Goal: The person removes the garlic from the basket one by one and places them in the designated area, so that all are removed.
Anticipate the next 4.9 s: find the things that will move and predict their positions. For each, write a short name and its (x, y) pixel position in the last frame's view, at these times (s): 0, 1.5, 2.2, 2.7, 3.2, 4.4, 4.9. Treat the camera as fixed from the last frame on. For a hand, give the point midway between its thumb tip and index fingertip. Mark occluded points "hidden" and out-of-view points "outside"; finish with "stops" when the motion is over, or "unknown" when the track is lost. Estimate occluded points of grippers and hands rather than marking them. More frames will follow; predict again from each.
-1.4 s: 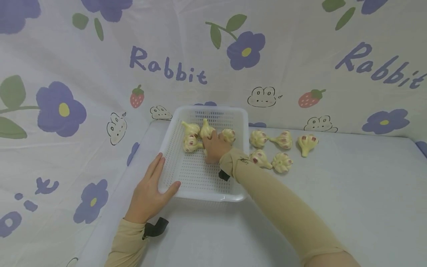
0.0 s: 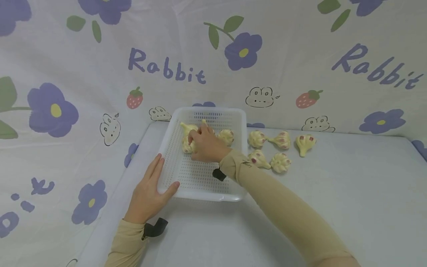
garlic bulb: (194, 147) (220, 144) (239, 147) (259, 153) (285, 155) (304, 163) (304, 166)
right hand: (198, 149) (221, 146) (238, 148) (253, 153) (278, 154) (295, 162) (293, 165)

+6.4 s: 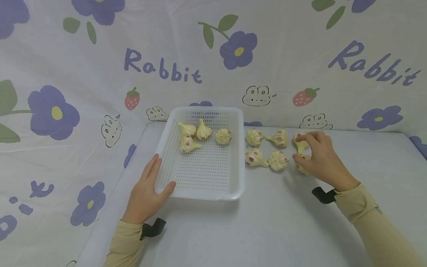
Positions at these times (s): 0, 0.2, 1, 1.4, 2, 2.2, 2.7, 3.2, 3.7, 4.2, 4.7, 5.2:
right hand: (292, 149) (291, 148) (276, 142) (263, 141) (243, 139) (236, 139) (222, 141) (215, 137) (210, 132) (212, 129) (214, 132) (216, 135)

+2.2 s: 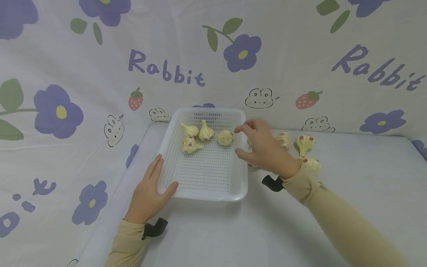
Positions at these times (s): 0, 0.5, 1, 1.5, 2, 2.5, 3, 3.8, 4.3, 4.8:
right hand: (238, 141) (224, 142) (217, 138) (212, 133) (214, 131) (217, 133) (218, 136) (218, 142) (217, 147) (216, 146)

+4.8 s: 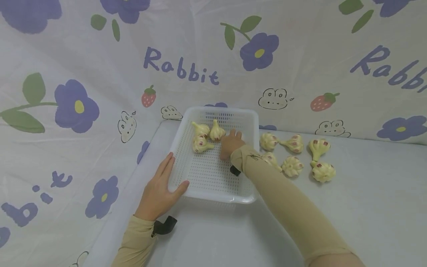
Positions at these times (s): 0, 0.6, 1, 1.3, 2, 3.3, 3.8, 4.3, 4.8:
garlic bulb: hidden hidden (216, 141) (216, 141) (224, 145) (253, 159) (265, 167) (274, 174) (269, 184)
right hand: (226, 147) (222, 145) (219, 143) (218, 145) (225, 149) (249, 160) (258, 167) (265, 172) (261, 179)

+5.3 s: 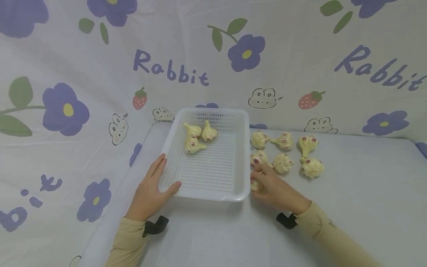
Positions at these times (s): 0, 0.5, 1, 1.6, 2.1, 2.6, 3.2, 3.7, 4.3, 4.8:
right hand: (250, 180) (251, 181) (250, 180) (258, 170) (257, 161) (250, 157) (232, 152) (220, 149) (213, 144) (205, 142)

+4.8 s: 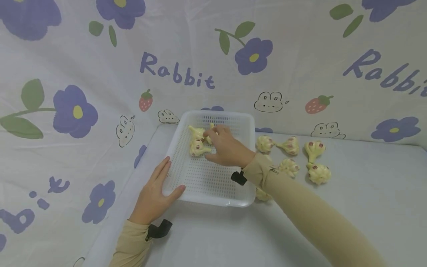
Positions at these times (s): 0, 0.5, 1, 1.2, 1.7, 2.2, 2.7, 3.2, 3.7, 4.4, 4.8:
right hand: (210, 145) (201, 145) (200, 145) (200, 145) (199, 147) (197, 153) (200, 157) (199, 155) (199, 150) (202, 147) (207, 149)

